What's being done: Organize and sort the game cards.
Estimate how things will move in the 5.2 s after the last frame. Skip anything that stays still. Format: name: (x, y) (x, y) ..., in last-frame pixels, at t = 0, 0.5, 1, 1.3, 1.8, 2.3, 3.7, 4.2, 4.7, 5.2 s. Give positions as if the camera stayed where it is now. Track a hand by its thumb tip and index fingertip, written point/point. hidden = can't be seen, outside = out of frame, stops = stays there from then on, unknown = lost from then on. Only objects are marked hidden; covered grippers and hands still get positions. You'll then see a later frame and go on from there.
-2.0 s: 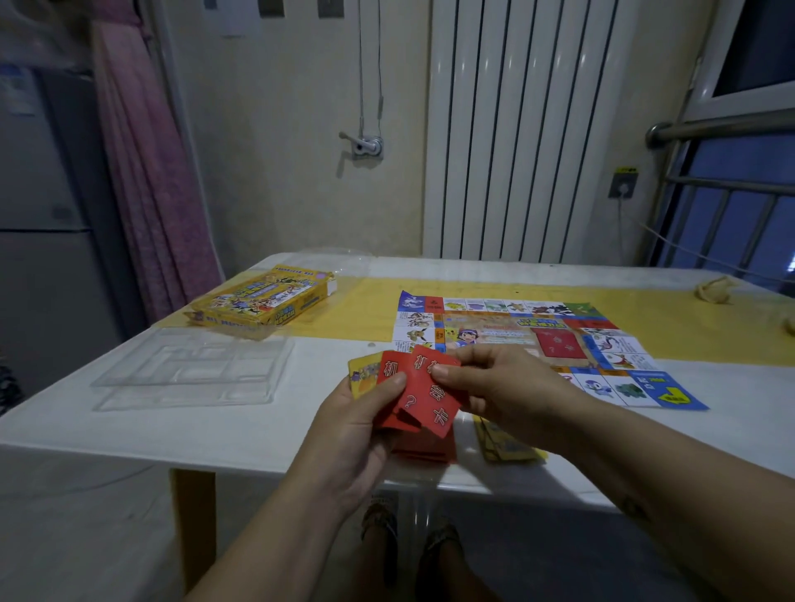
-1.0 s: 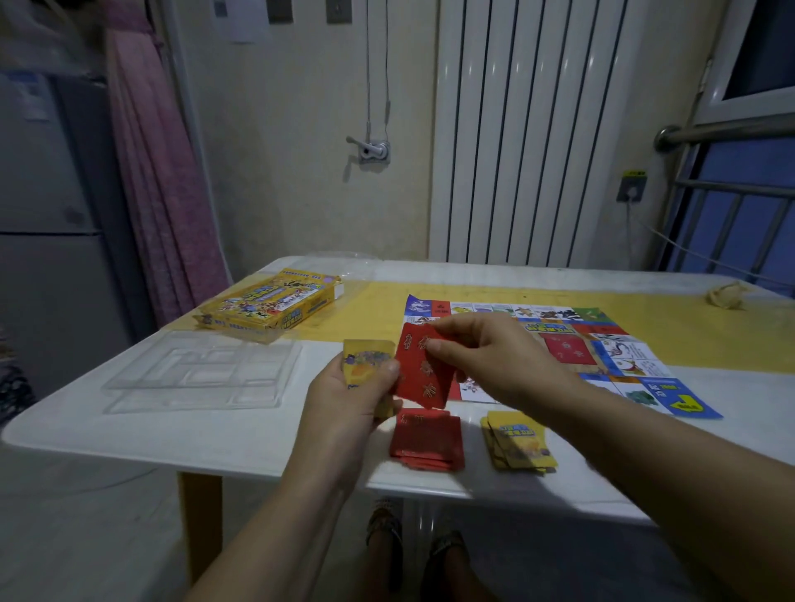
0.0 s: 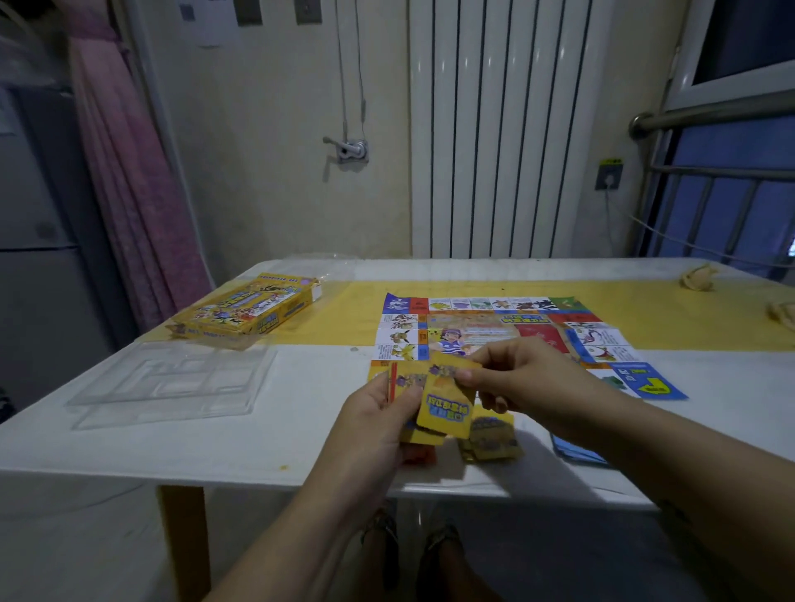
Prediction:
stack of game cards: (397, 391) (408, 384) (414, 369) (411, 372) (413, 359) (425, 371) (322, 376) (374, 381) (467, 362) (488, 378)
yellow game cards: (447, 397) (462, 374) (469, 378) (468, 372) (476, 373) (478, 367) (488, 435) stops
red game card: hidden (410, 383) (415, 366) (413, 370) (414, 357) (426, 369) (407, 402) (404, 443) stops
blue game card: hidden hidden hidden hidden hidden hidden (329, 370) (409, 393) (529, 411) (586, 435)
red game cards: hidden hidden hidden hidden hidden hidden hidden (373, 379) (466, 358) (484, 378)
left hand: (421, 381)/(441, 370) (448, 385)/(450, 371) (453, 367)/(448, 357) (450, 372)/(442, 359) (453, 355)/(444, 351) (466, 364)/(460, 358) (331, 366)/(343, 347) (407, 389)/(408, 360) (498, 375)/(491, 354) (495, 374)/(516, 360)
right hand: (450, 375)/(456, 389) (476, 365)/(478, 369) (470, 363)/(454, 339) (472, 368)/(467, 363) (466, 415)/(443, 314) (459, 400)/(482, 361) (397, 384)/(394, 370) (391, 367)/(409, 370) (500, 381)/(496, 386) (587, 428)/(591, 433)

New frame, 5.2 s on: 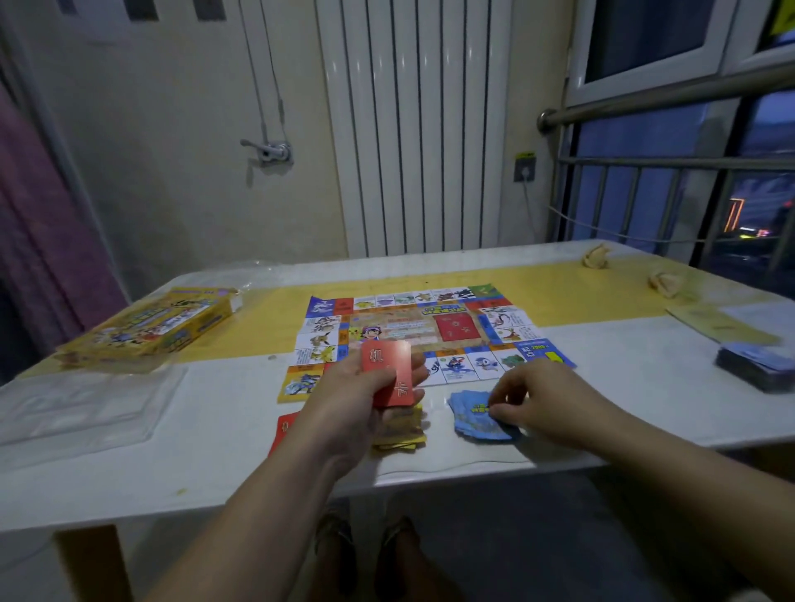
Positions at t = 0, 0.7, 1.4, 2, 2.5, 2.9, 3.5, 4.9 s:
stack of game cards: (388, 371) (317, 380) (243, 386) (255, 386) (228, 387) (218, 404) (314, 373) (396, 360)
red game cards: (388, 371) (345, 384) (281, 391) (293, 389) (284, 381) (298, 439) (316, 436) (316, 436)
yellow game card: hidden hidden (264, 365) (272, 388) (244, 389) (233, 408) (373, 352) (398, 416)
left hand: (394, 366)/(413, 351) (326, 372)/(343, 355) (270, 384)/(266, 368) (278, 387)/(283, 370) (259, 376)/(258, 372) (219, 407)/(243, 389) (315, 365)/(327, 354) (369, 351)/(378, 355)
right hand: (485, 406)/(487, 410) (348, 363)/(350, 364) (292, 372)/(292, 367) (300, 366)/(299, 361) (294, 359)/(287, 337) (295, 407)/(300, 375) (375, 359)/(371, 319) (409, 340)/(408, 340)

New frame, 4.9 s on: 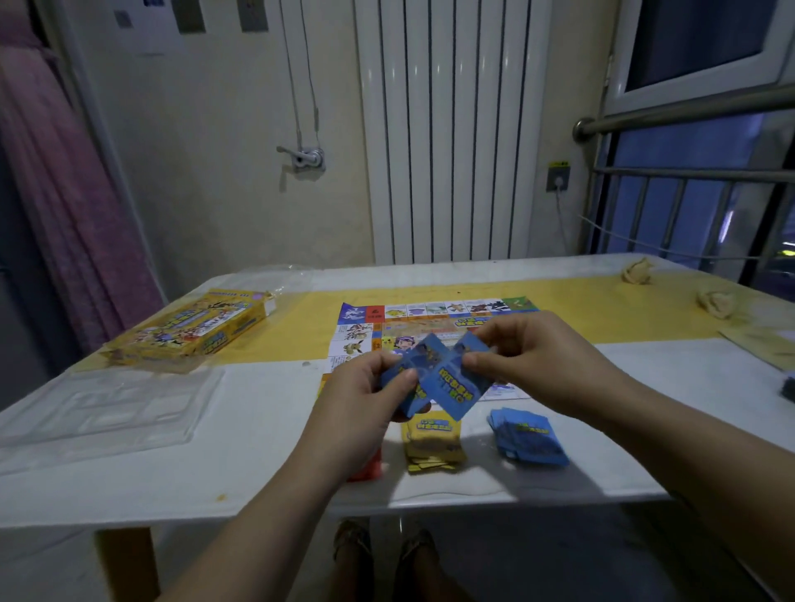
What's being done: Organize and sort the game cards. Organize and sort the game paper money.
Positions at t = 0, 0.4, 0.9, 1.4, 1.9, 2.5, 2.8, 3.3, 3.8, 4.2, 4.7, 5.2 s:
stack of game cards: (437, 375) (509, 350) (535, 398) (528, 434) stops
stack of paper money: hidden outside outside outside outside outside outside outside outside (791, 394) (791, 385) (787, 384)
left hand: (412, 365)/(422, 370) (500, 344)/(502, 316) (510, 371)/(514, 356) (516, 420)/(525, 413) (755, 408)/(752, 398) (731, 382)/(744, 377) (737, 382)/(763, 376) (733, 378)/(765, 373) (730, 375)/(766, 371) (730, 372)/(765, 366) (735, 379)/(728, 340) (772, 398)/(788, 375)
right hand: (455, 356)/(455, 356) (516, 339)/(521, 324) (542, 376)/(535, 369) (534, 401)/(546, 406) outside outside outside outside (789, 411)/(775, 398) (789, 418)/(781, 396) (775, 405)/(785, 388) (763, 407)/(746, 391)

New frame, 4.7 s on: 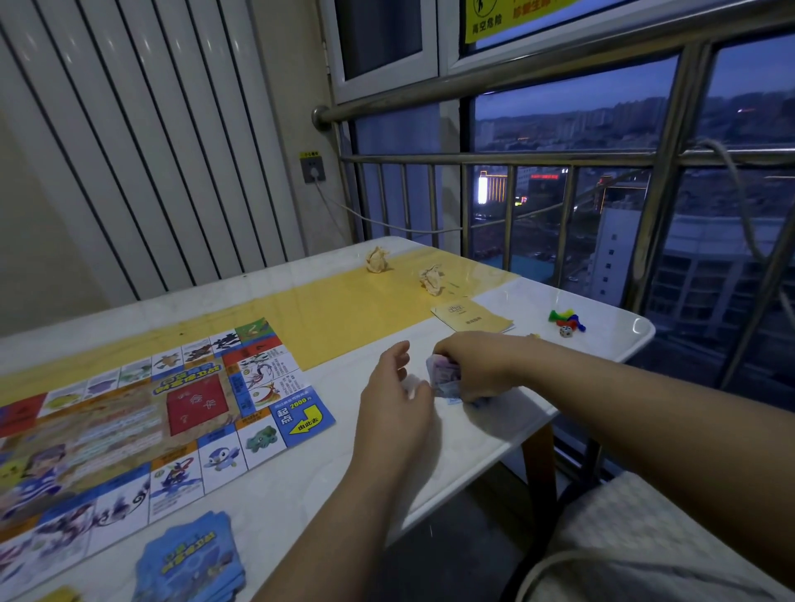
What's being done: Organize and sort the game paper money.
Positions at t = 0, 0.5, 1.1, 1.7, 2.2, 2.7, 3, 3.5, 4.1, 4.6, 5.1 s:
stack of paper money: (450, 376) (446, 378) (477, 369) (485, 366) (469, 383) (452, 383) (453, 386) (422, 376) outside outside (139, 597)
left hand: (421, 376)/(413, 335) (448, 387)/(450, 364) (451, 398)/(444, 373) (459, 401)/(454, 367) (428, 366)/(442, 367) (453, 398)/(429, 317) (441, 397)/(407, 313) (417, 373)/(364, 298) (217, 541)/(240, 519) (169, 601)/outside (227, 513)/(258, 501)
right hand: (456, 387)/(453, 375) (445, 396)/(435, 381) (481, 382)/(468, 367) (488, 371)/(463, 337) (470, 382)/(439, 334) (446, 395)/(424, 324) (461, 389)/(432, 334) (425, 378)/(400, 358) outside/(21, 522) outside outside/(61, 460)

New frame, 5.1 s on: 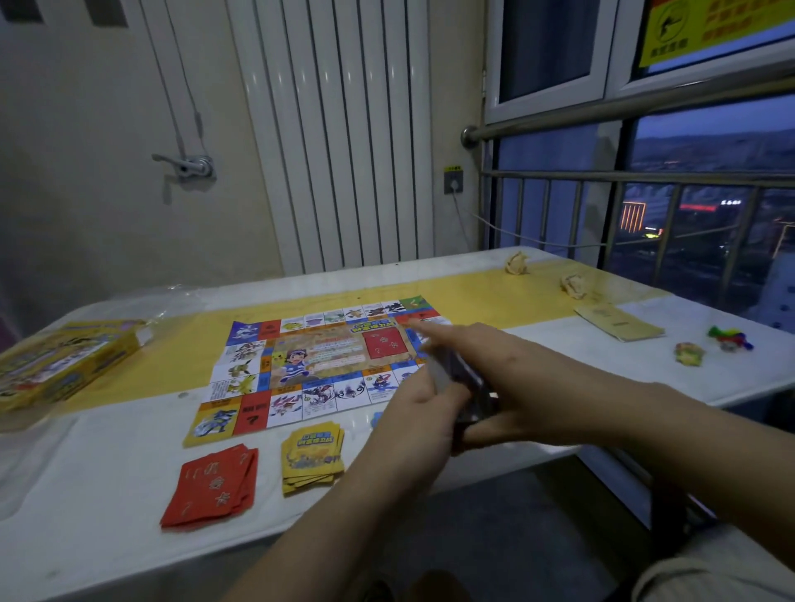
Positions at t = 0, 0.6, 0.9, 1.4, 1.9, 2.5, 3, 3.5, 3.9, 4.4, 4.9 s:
stack of paper money: (460, 385) (565, 370) (548, 345) (538, 343) (563, 347) (557, 336) (560, 337) (562, 338) (565, 337) (550, 339) (561, 340)
blue play banknote: hidden (590, 367) (611, 380) (615, 386) stops
purple play banknote: hidden hidden (563, 342) (619, 331) (642, 382) stops
pink play banknote: hidden hidden hidden (546, 340) (581, 347) (683, 369) (670, 379) stops
green play banknote: hidden hidden hidden hidden hidden (597, 323) (602, 325) (605, 325) (607, 324) (700, 319) (713, 357)
pink play banknote: hidden hidden hidden hidden hidden hidden hidden hidden hidden (570, 331) (587, 338)
left hand: (469, 380)/(493, 375) (583, 378)/(593, 363) (564, 346)/(560, 341) (562, 331)/(567, 335) (587, 351)/(589, 337) (576, 338)/(578, 325) (578, 339)/(576, 322) (580, 339)/(577, 324) (587, 339)/(583, 326) (578, 329)/(568, 327) (585, 343)/(582, 328)
right hand: (443, 445)/(402, 318) (577, 355)/(591, 371) (595, 372)/(598, 358) (607, 328)/(611, 334) (599, 319)/(602, 328) (667, 360)/(660, 354) (684, 351)/(685, 328) (678, 344)/(668, 334) (657, 317)/(653, 300) (679, 315)/(671, 319) (659, 321)/(659, 317)

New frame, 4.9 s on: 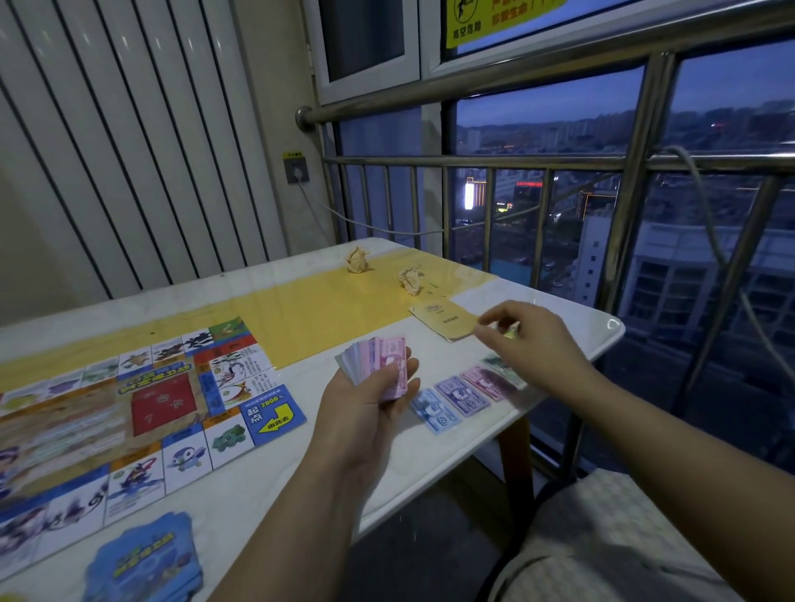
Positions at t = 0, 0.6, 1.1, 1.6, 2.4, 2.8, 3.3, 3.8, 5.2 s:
stack of paper money: (374, 365) (372, 371) (383, 367) (367, 372) (359, 366) (357, 372) (352, 375) (352, 376) (363, 372)
pink play banknote: (391, 365) (487, 357) (488, 386) (488, 386) (488, 386) (488, 386) hidden hidden hidden
purple play banknote: hidden (386, 371) (409, 367) (467, 391) (459, 396) stops
pink play banknote: hidden hidden (385, 362) (375, 371) (373, 363) (416, 327) (438, 393) (485, 379) (484, 382)
pink play banknote: hidden hidden hidden hidden hidden (368, 371) (376, 379) (377, 377) (486, 377)
left hand: (399, 365)/(396, 345) (390, 363)/(395, 345) (410, 362)/(411, 342) (383, 368)/(391, 354) (379, 355)/(370, 336) (371, 347)/(380, 344) (369, 367)/(352, 341) (372, 363)/(351, 337) (388, 360)/(381, 345)
right hand: (472, 322)/(474, 317) (475, 347)/(472, 338) (410, 340)/(414, 338) (449, 380)/(440, 376) (420, 373)/(404, 354) (423, 318)/(424, 322) (430, 370)/(422, 356) (477, 358)/(479, 347) (449, 336)/(454, 321)

